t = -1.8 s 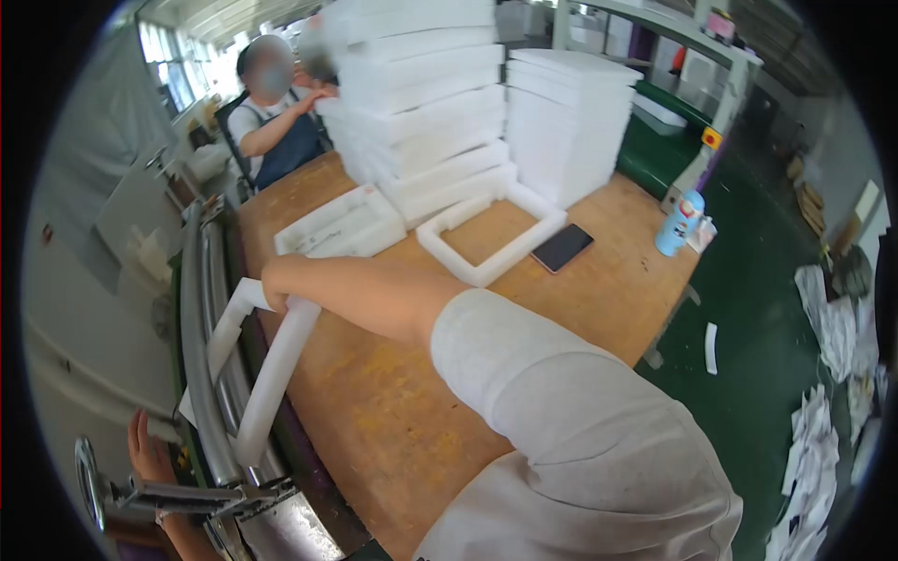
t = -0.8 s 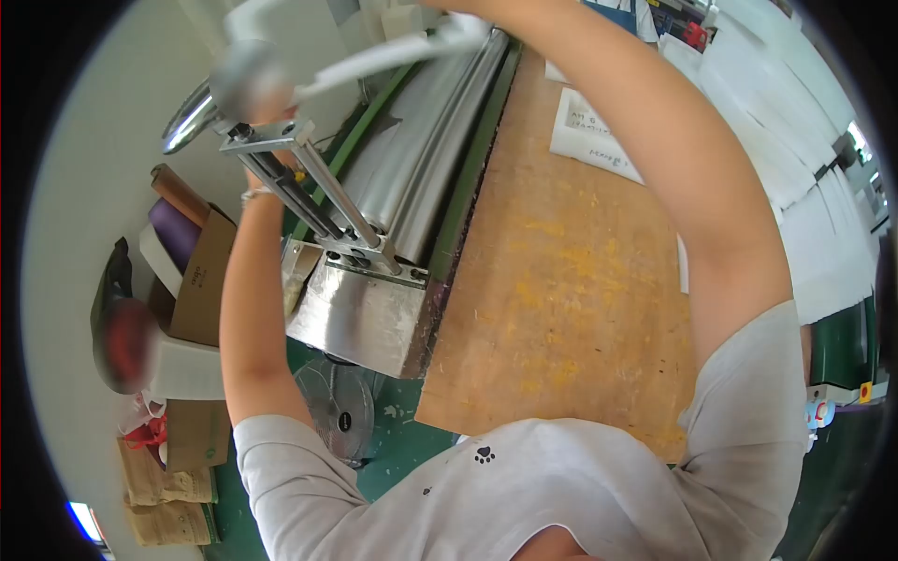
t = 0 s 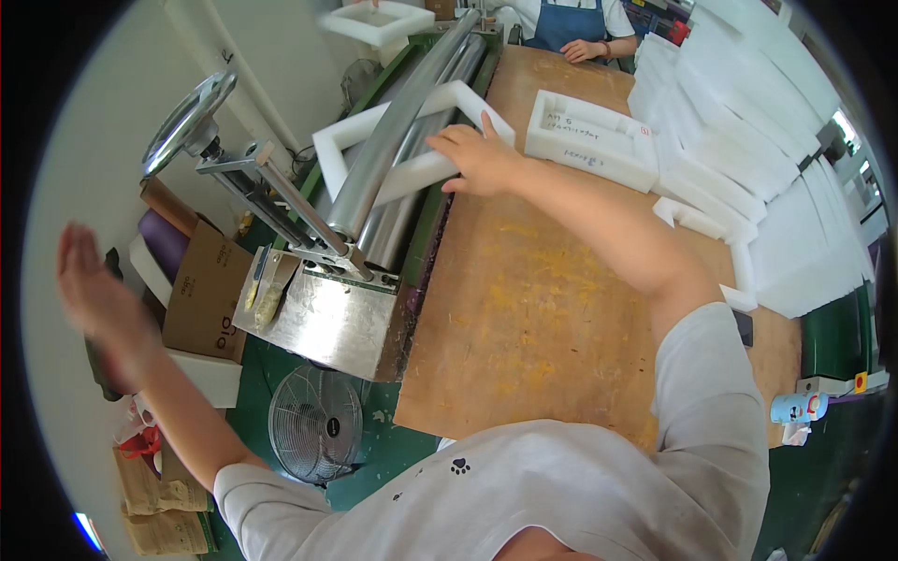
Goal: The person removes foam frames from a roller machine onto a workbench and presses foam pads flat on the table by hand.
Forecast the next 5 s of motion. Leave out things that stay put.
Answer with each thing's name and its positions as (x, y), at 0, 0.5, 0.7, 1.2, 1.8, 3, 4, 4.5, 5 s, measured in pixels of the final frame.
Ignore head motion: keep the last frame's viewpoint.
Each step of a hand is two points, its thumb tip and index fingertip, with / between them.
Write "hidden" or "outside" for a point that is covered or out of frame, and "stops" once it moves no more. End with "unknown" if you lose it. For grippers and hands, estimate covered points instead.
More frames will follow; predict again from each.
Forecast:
white foam frame: (410, 143) (550, 152) (698, 89) (588, 281) (587, 312) (587, 312) (587, 312) (575, 345) (589, 306)
white foam sheet: (852, 222) (852, 222) (852, 222) (852, 222) (854, 227) (595, 245) (579, 282) (579, 287) (580, 350)
right hand: (452, 175)/(437, 142) (575, 193)/(569, 170) (668, 213)/(676, 180) (587, 330)/(575, 314) (835, 221)/(854, 211) (736, 279)/(735, 252) (663, 322)/(667, 305) (652, 331)/(657, 310) (675, 367)/(698, 295)

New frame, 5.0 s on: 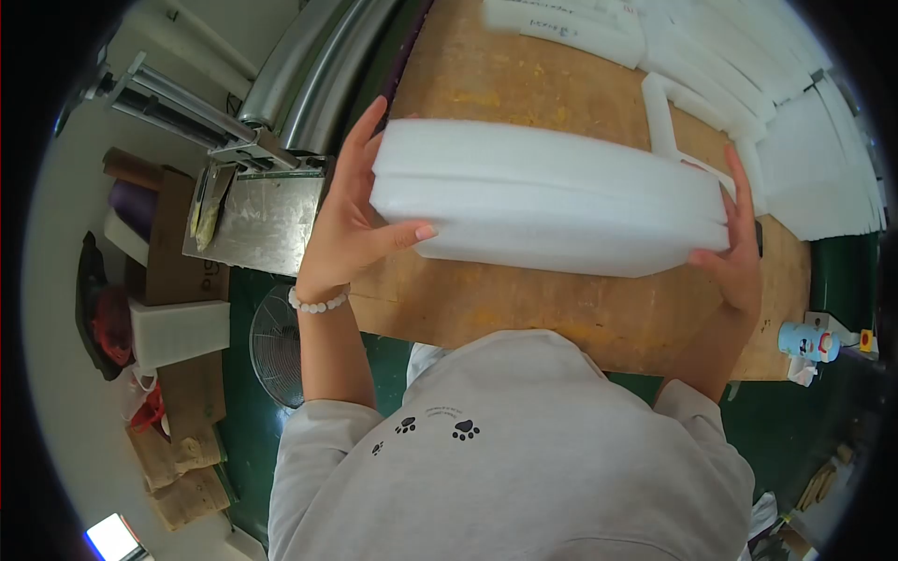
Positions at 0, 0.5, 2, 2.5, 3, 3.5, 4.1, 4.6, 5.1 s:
white foam frame: (550, 157) (543, 199) hidden hidden hidden hidden hidden hidden hidden
white foam sheet: (550, 224) (446, 196) (569, 166) (569, 164) (568, 160) (557, 158) (563, 158) (565, 161) (557, 155)
left hand: (435, 236)/(407, 126) (451, 277)/(431, 195) (428, 126)/(415, 129) (468, 113)/(460, 109) (488, 104)/(477, 108) (495, 108)/(485, 111) (476, 103)/(461, 119) (464, 103)/(449, 118) (481, 100)/(465, 115)
right hand: (677, 253)/(701, 164) (661, 288)/(692, 202) (439, 99)/(451, 115) (507, 102)/(516, 106) (500, 95)/(511, 107) (505, 96)/(514, 107) (573, 88)/(586, 111) (572, 88)/(587, 110) (549, 87)/(567, 109)

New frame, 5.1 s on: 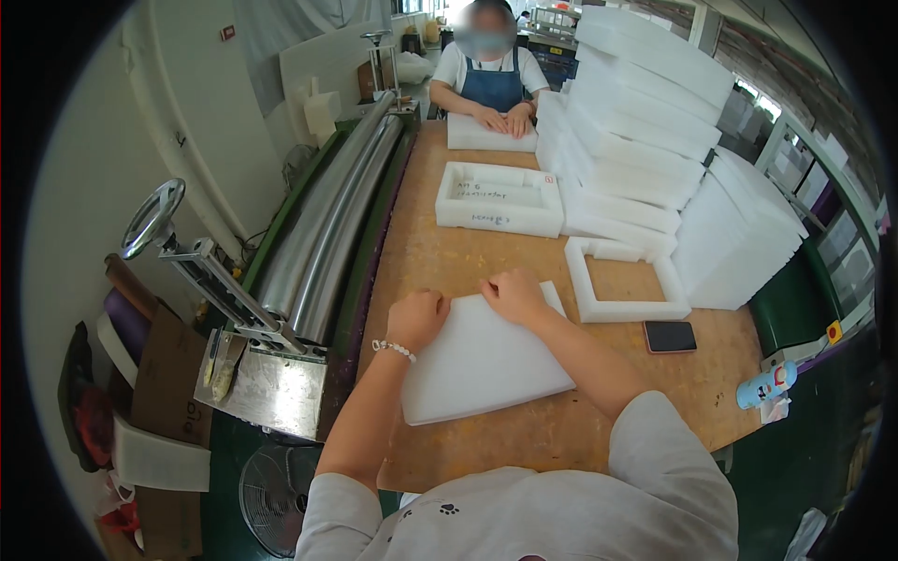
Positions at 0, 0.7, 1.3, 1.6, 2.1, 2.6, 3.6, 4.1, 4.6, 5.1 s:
left hand: (439, 301)/(428, 313) (409, 302)/(403, 314) (441, 317)/(424, 312) (455, 321)/(433, 300) (436, 342)/(407, 303) (416, 371)/(392, 337) (416, 389)/(397, 370) (414, 397)/(399, 377) (411, 408)/(396, 391) (451, 411)/(445, 357)
right hand: (488, 282)/(503, 295) (529, 273)/(539, 286) (492, 285)/(513, 302) (491, 287)/(502, 298) (521, 298)/(523, 276) (574, 363)/(581, 327) (584, 345)/(583, 328) (565, 360)/(563, 338) (572, 364)/(570, 340) (539, 398)/(525, 347)

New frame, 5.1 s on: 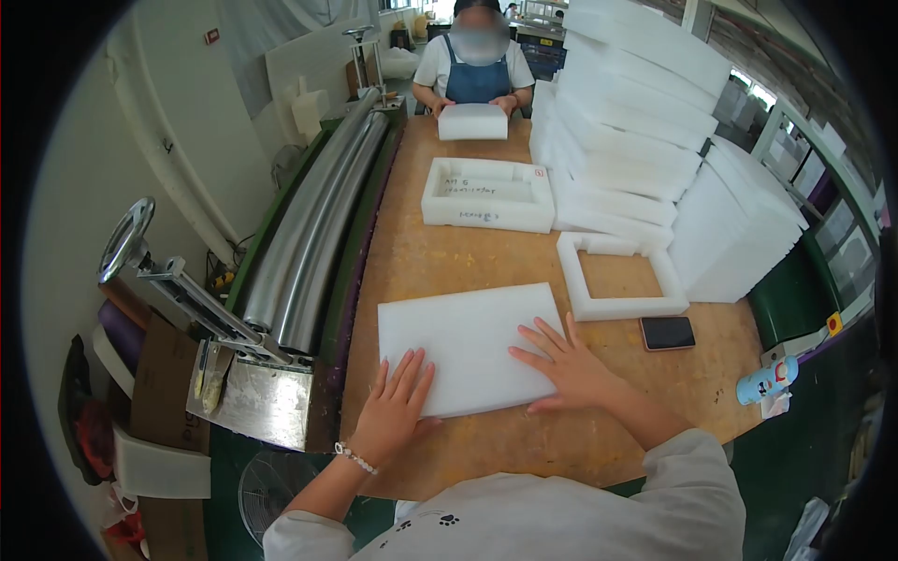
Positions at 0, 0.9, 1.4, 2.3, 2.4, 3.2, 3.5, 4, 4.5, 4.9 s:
left hand: (441, 419)/(432, 364) (461, 411)/(451, 358) (454, 309)/(442, 298) (420, 307)/(405, 301) (421, 311)/(406, 303) (447, 372)/(428, 334) (458, 374)/(440, 332) (401, 397)/(380, 376) (402, 382)/(384, 353) (428, 322)/(396, 291)
right hand: (531, 403)/(516, 351) (466, 407)/(455, 360) (453, 291)/(463, 302) (509, 282)/(523, 292) (510, 282)/(522, 293) (487, 369)/(477, 334) (477, 377)/(471, 337) (417, 382)/(401, 347) (365, 288)/(381, 268) (466, 282)/(469, 264)

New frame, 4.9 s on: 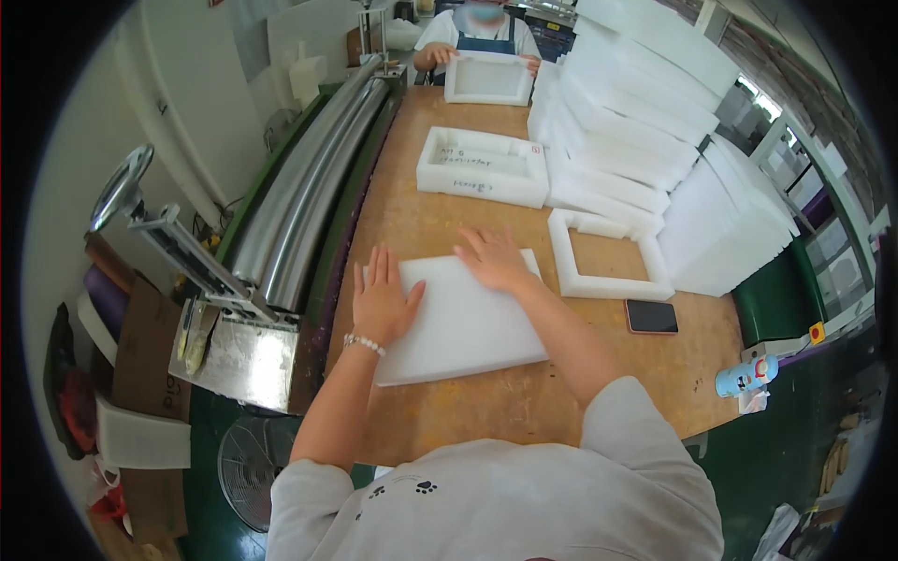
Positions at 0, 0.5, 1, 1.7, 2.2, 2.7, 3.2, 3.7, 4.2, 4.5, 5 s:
left hand: (417, 285)/(387, 253) (404, 293)/(369, 259) (403, 293)/(373, 260) unknown
right hand: (457, 249)/(460, 232) (494, 252)/(492, 231) (511, 336)/(513, 298) (518, 330)/(524, 293) (511, 333)/(518, 294) (501, 302)/(505, 271) (438, 257)/(447, 264) (459, 249)/(463, 245) (516, 301)/(518, 268) (523, 329)/(529, 295) (520, 327)/(523, 293)

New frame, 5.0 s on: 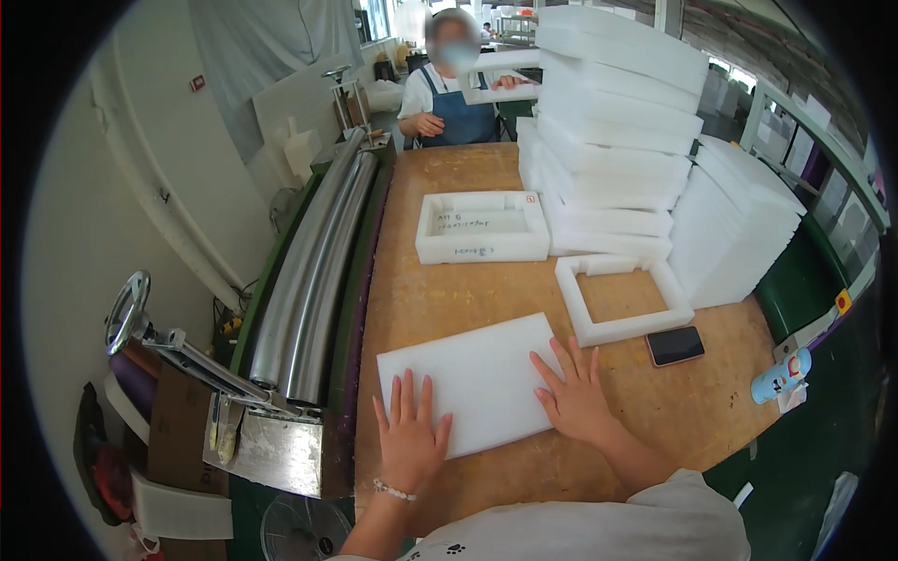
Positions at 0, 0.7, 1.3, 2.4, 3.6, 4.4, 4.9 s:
left hand: (446, 414)/(422, 378) (415, 448)/(391, 421) (405, 445)/(391, 424) (429, 418)/(404, 385) (439, 404)/(413, 372) (428, 365)/(409, 337) (430, 365)/(414, 344)
right hand: (538, 391)/(537, 356) (535, 397)/(539, 354) (442, 431)/(424, 401) (382, 344)/(392, 339) (387, 348)/(400, 357) (425, 322)/(423, 322) (473, 322)/(480, 327)

